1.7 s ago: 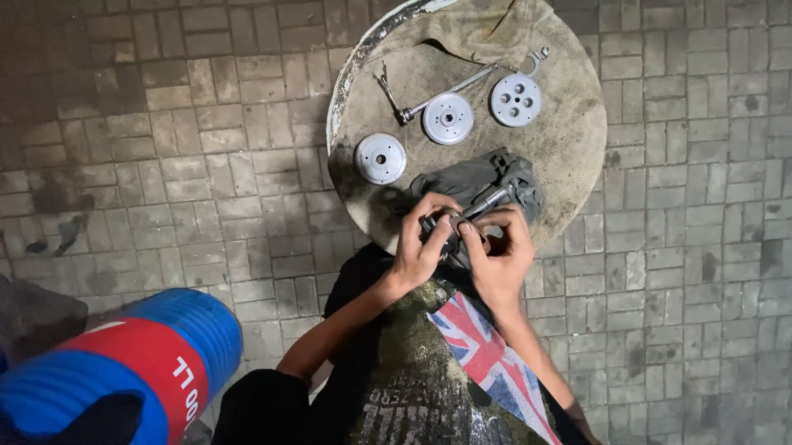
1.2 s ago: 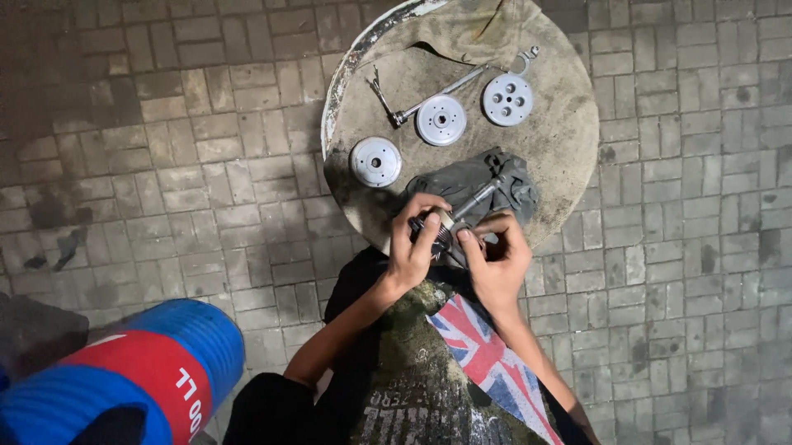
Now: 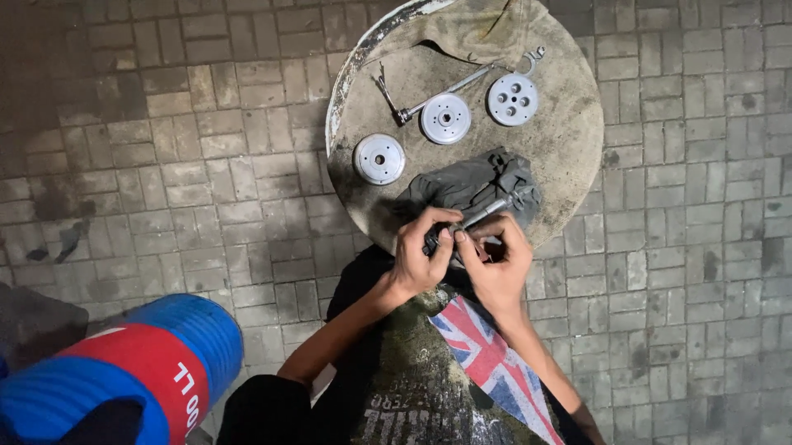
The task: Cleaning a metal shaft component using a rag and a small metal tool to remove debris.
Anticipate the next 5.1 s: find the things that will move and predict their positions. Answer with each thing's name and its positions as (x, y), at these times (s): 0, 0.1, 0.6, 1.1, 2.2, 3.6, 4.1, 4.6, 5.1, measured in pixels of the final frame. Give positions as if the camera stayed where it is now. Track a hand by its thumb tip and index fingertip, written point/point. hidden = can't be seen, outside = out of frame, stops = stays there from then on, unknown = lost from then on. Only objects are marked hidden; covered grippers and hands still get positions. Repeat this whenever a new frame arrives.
small thin cleaning strip: (480, 245) (480, 246) (490, 238) (485, 235) hidden (465, 254) (459, 252) stops
left hand: (446, 228)/(462, 217) (446, 228)/(461, 217) (433, 214)/(453, 207) (433, 216)/(457, 212) (438, 221)/(452, 215) (436, 230)/(449, 223) (442, 231)/(455, 226) (433, 223)/(449, 221) (434, 226)/(446, 223)
right hand: (459, 229)/(472, 238) (460, 229)/(473, 235) (503, 217)/(505, 226) (473, 226)/(486, 230) (453, 223)/(472, 227) (461, 240)/(475, 192) (458, 228)/(478, 198) stops

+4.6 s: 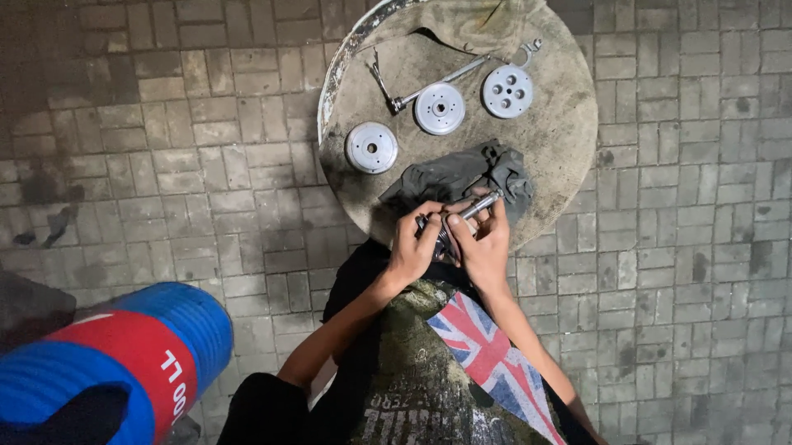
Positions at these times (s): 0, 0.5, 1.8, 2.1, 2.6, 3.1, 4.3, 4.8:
metal shaft with gear end: (459, 218) (457, 220) (451, 227) (446, 226) (448, 227) (443, 223) (439, 215) (439, 218)
left hand: (432, 214)/(448, 213) (433, 217)/(445, 214) (427, 223)/(441, 221) (423, 219)/(439, 217) (425, 222)/(440, 218) (420, 217)/(438, 217) stops
right hand: (453, 217)/(475, 191) (453, 221)/(476, 192) (446, 234)/(468, 202) (442, 239)/(465, 200) (442, 233)/(465, 201) (444, 245)/(457, 211) (443, 237)/(449, 231) (439, 230)/(446, 227)

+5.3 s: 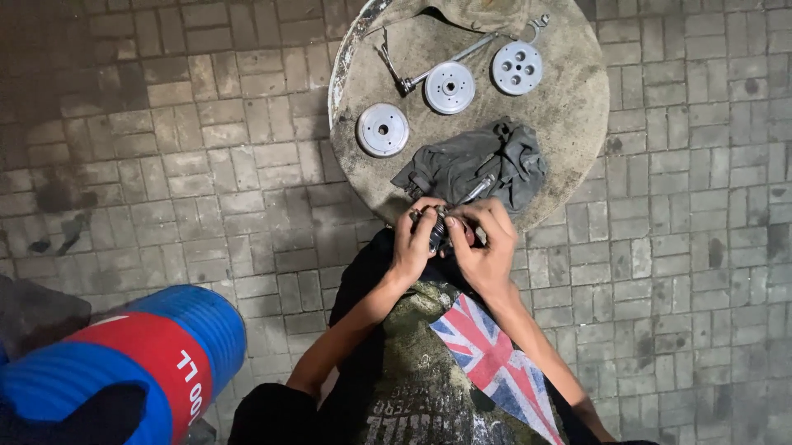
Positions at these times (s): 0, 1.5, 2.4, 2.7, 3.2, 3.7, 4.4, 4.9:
small thin cleaning strip: (465, 230) (463, 219) (473, 218) (472, 218) (470, 217) (469, 218) (468, 220) (475, 217)
left hand: (430, 210)/(443, 205) (425, 198)/(440, 198) (440, 199)/(460, 199) (434, 203)/(450, 202) (434, 202)/(456, 201) (437, 202)/(455, 206) (438, 201)/(453, 204) (445, 204)/(457, 206)
right hand: (448, 214)/(453, 212) (454, 216)/(462, 213) (470, 217)/(508, 167) (461, 215)/(501, 167) (463, 221)/(483, 182) (462, 218)/(482, 192) stops

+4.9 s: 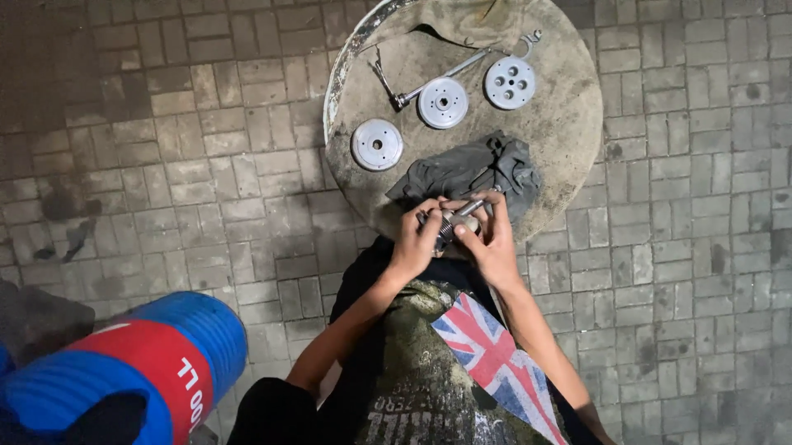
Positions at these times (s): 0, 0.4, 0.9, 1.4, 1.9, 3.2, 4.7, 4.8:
metal shaft with gear end: (454, 219) (451, 222) (446, 226) (448, 224) (455, 224) (465, 205) (486, 202) (486, 202)
small thin cleaning strip: (468, 225) (467, 227) hidden hidden hidden (502, 227) (504, 240) (499, 244)
left hand: (438, 212)/(451, 214) (434, 209)/(446, 209) (427, 215)/(442, 218) (429, 218)/(439, 217) (434, 212)/(446, 216) (435, 201)/(458, 200) (457, 188)/(476, 205) (458, 190)/(477, 200)
right hand: (458, 225)/(475, 199) (458, 227)/(472, 200) (447, 222)/(464, 201) (446, 222)/(465, 204) (460, 221)/(478, 206) (500, 225)/(501, 218) (514, 217)/(532, 199) (504, 220)/(529, 182)

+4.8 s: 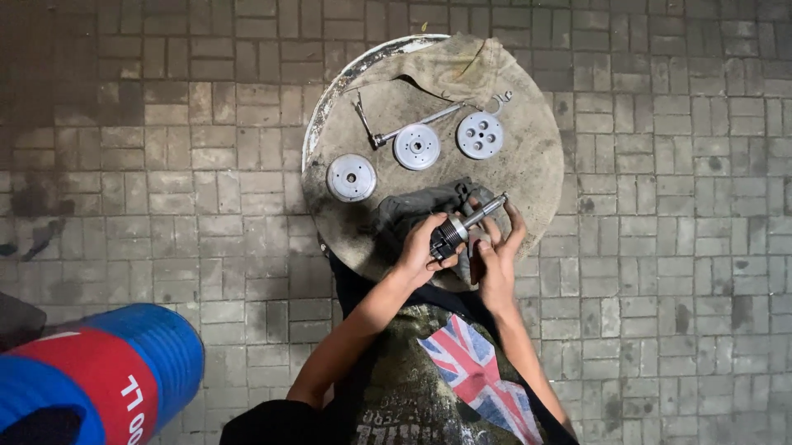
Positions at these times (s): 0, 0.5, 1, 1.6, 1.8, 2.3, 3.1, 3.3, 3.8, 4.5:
small thin cleaning strip: (476, 262) (478, 255) (482, 241) (480, 236) hidden hidden hidden hidden hidden hidden
right hand: (483, 239)/(506, 207) (487, 238)/(501, 203) (493, 232)/(488, 226) (468, 234)/(478, 225) (469, 232)/(486, 201) (467, 231)/(488, 207) (458, 232)/(483, 208) (458, 232)/(482, 208) (460, 231)/(481, 203) (462, 237)/(481, 205)

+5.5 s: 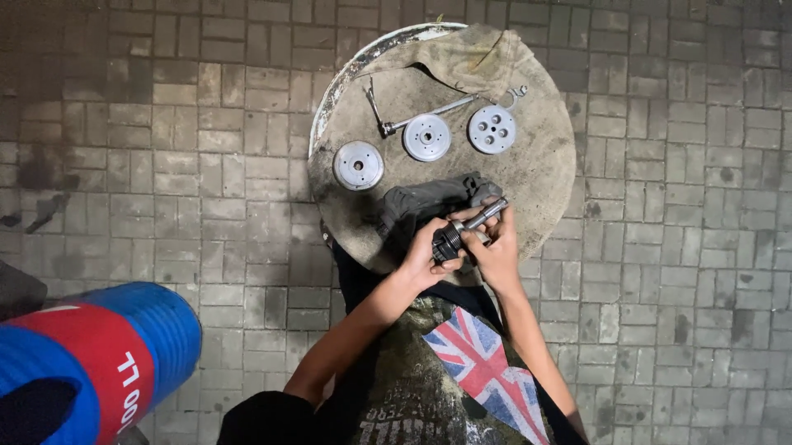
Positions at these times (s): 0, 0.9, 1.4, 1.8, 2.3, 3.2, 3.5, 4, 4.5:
right hand: (464, 231)/(485, 201) (467, 239)/(487, 201) (465, 232)/(485, 204) (470, 233)/(490, 207) (464, 244)/(486, 208) (458, 250)/(476, 213) (460, 243)/(470, 208) (462, 241)/(471, 207) (462, 248)/(463, 224)

